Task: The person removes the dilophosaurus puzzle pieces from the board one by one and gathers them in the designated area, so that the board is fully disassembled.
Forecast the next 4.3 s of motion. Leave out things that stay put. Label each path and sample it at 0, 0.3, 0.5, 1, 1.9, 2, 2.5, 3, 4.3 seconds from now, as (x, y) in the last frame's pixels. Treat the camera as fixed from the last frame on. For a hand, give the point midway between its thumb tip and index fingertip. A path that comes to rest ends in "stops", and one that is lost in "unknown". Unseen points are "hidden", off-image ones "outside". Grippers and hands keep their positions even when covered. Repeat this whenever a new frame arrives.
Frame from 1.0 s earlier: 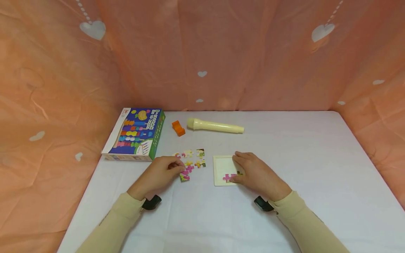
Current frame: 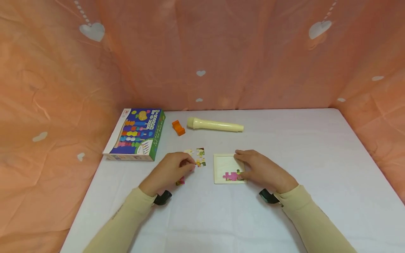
mostly pink edge puzzle piece: (231, 176) (231, 176) (231, 176) (233, 177) (233, 176) (233, 176) (233, 177) (233, 177) (193, 176)
left hand: (193, 168) (220, 172) (228, 175) (227, 177) (227, 178) (227, 177) (227, 177) (227, 176) (190, 172)

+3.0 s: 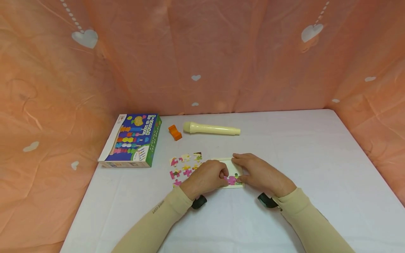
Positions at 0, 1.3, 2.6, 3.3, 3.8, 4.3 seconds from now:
mostly pink edge puzzle piece: (231, 181) (190, 181) hidden (187, 181) stops
left hand: (225, 181) (187, 177) (231, 176) (235, 178) (236, 174) (236, 174)

